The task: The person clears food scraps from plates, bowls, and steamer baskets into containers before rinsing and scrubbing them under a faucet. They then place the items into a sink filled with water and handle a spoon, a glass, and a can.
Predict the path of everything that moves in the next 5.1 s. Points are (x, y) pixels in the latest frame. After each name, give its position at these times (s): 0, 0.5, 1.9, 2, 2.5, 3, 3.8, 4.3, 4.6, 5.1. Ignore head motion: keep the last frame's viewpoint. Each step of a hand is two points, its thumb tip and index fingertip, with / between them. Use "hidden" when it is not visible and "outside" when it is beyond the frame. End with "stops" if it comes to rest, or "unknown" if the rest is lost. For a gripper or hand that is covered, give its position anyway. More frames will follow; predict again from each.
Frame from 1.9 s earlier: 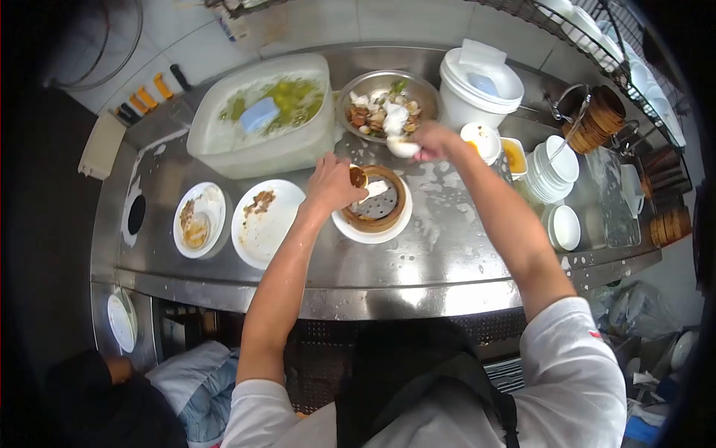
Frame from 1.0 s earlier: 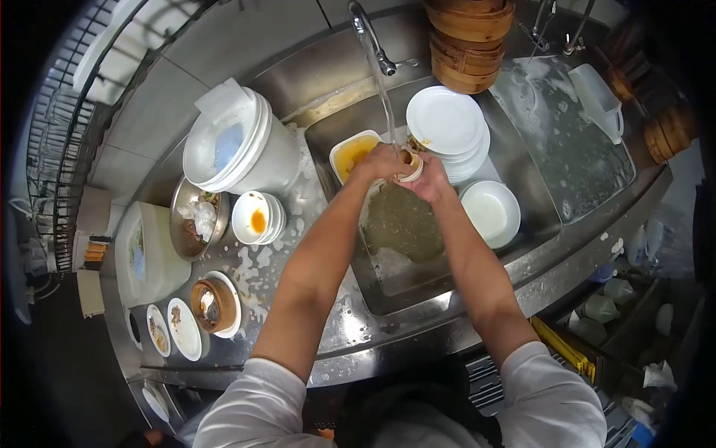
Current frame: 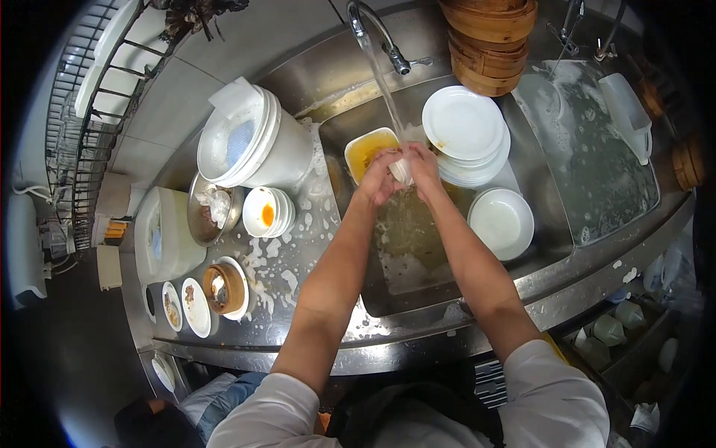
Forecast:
small white sauce dish with orange smear: (402, 171) (413, 185) hidden hidden hidden hidden hidden hidden hidden hidden
small white sauce dish with brown sauce: (397, 169) (408, 179) hidden hidden hidden hidden hidden hidden hidden hidden
large white plate: (197, 307) (197, 307) (199, 306) (198, 304) (192, 307) (185, 215) (432, 166) (396, 199) (390, 204) (415, 194)
left hand: (400, 156)/(402, 150) (407, 148)/(412, 158) (191, 325)/(194, 326) (193, 323)/(196, 325) (178, 331)/(185, 328) (189, 308)/(181, 307) (204, 310)/(200, 302) (379, 222)/(378, 215) (374, 224)/(374, 221) (400, 211)/(402, 211)
right hand: (409, 151)/(404, 149) (411, 165)/(404, 164) (183, 289)/(183, 284) (191, 317)/(198, 312) (191, 323)/(198, 309) (163, 235)/(166, 225) (435, 210)/(443, 194) (477, 154)/(480, 162) (469, 128)/(474, 138) (484, 135)/(477, 134)

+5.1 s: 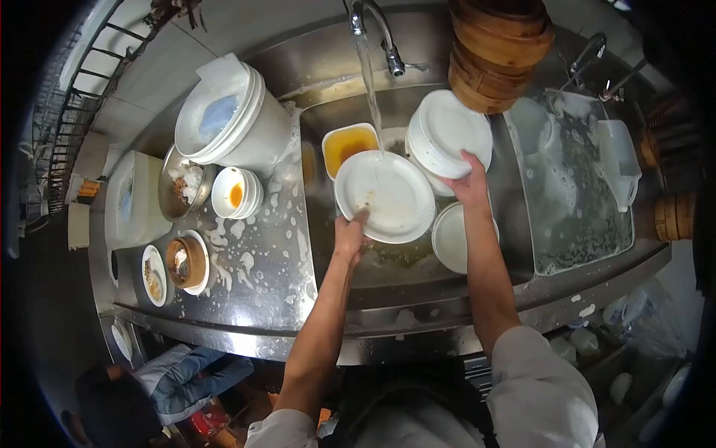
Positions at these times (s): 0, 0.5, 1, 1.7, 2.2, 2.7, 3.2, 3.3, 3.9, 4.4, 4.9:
large white plate: (385, 196) (419, 155) hidden hidden hidden hidden hidden hidden hidden hidden hidden
large white plate: (154, 276) (154, 276) (154, 276) (154, 276) (171, 261) (195, 263) (212, 275) (207, 279) stops
small clear glass dish: (154, 284) (154, 284) (154, 284) (154, 284) (171, 272) (189, 274) (218, 278) (214, 283) (221, 242) (379, 143) (369, 144)
stack of small white plates: (451, 133) (456, 158) (449, 142) (444, 137) stops
bamboo steamer basket: (186, 261) (186, 261) (186, 261) (186, 261) (184, 259) (241, 279) (273, 282) (263, 289) stops
medium white plate: (194, 263) (194, 263) (194, 263) (194, 263) (193, 262) (250, 281) (283, 283) (274, 289) stops
crumpled white tissue: (179, 223) (179, 223) (179, 223) (179, 223) (162, 250) (197, 251) (218, 255) (215, 258) (208, 253) (202, 248) hidden
sauce-stained white paper scrap: (180, 258) (180, 258) (180, 258) (180, 258) (181, 255) (235, 276) (268, 278) (257, 286) stops
left hand: (367, 212)/(369, 211) (417, 183)/(415, 187) (408, 200)/(412, 184) (166, 306)/(165, 303) (154, 293)/(155, 291) (170, 289)/(169, 281) (186, 298)/(181, 295) (194, 292)/(195, 293) (189, 259)/(194, 250) (205, 255)/(196, 242) (179, 269)/(177, 267)
right hand: (465, 151)/(458, 147) (476, 180)/(468, 176) (466, 160)/(464, 158) (371, 199)/(376, 190) (201, 265)/(207, 259) (268, 281)/(272, 271) (309, 278)/(310, 265) (302, 288)/(304, 274) (216, 242)/(223, 239) (386, 145)/(383, 145) (383, 137)/(400, 131)

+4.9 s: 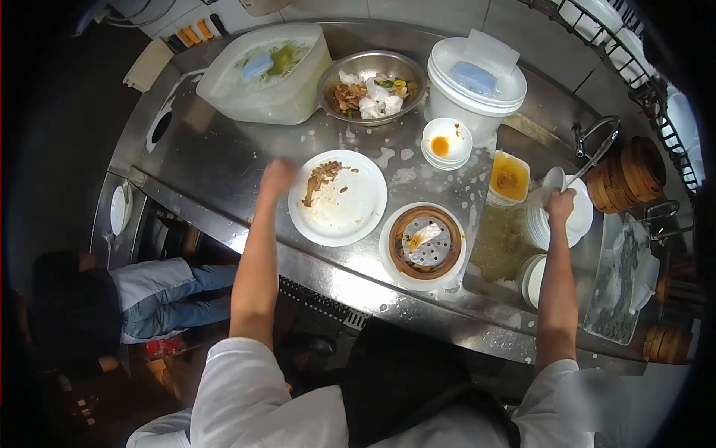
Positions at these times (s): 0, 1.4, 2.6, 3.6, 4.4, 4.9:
large white plate: (338, 197) (341, 64) (528, 240) (550, 209) hidden hidden
stack of small white plates: (574, 209) (574, 209) (580, 206) (596, 252) (581, 213) (581, 213)
bamboo steamer basket: (425, 242) (425, 242) (425, 242) (425, 242) (425, 242) (447, 244)
medium white plate: (423, 248) (423, 248) (423, 248) (423, 248) (423, 248) (465, 249)
sauce-stained white paper scrap: (423, 236) (423, 236) (423, 236) (423, 236) (423, 236) (446, 237)
left hand: (298, 168)/(290, 164) (302, 56)/(285, 52) (516, 233)/(510, 225) (530, 212)/(525, 209) (407, 256)/(391, 247) (429, 233)/(425, 238)
right hand: (558, 187)/(566, 190) (565, 241)/(564, 238) (581, 223)/(570, 217) (592, 273)/(582, 265) (586, 228)/(584, 226) (495, 258)/(494, 251)

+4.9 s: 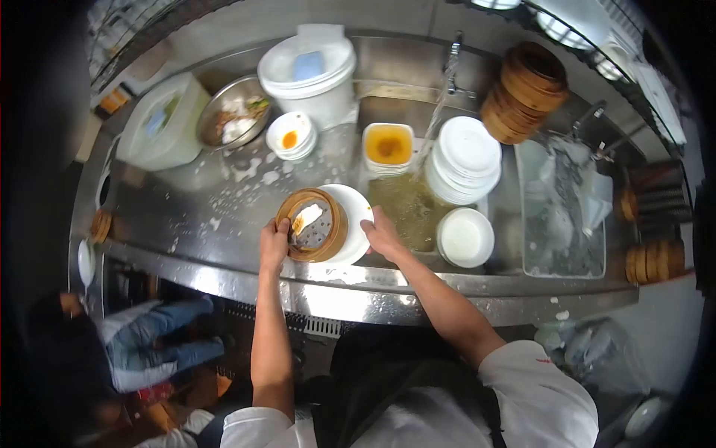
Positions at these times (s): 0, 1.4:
bamboo steamer basket: (311, 224) (395, 208)
sauce-stained white paper scrap: (307, 218) (390, 203)
left hand: (287, 219)/(290, 225) (389, 209)/(383, 195)
right hand: (363, 224)/(366, 218) (417, 203)/(414, 197)

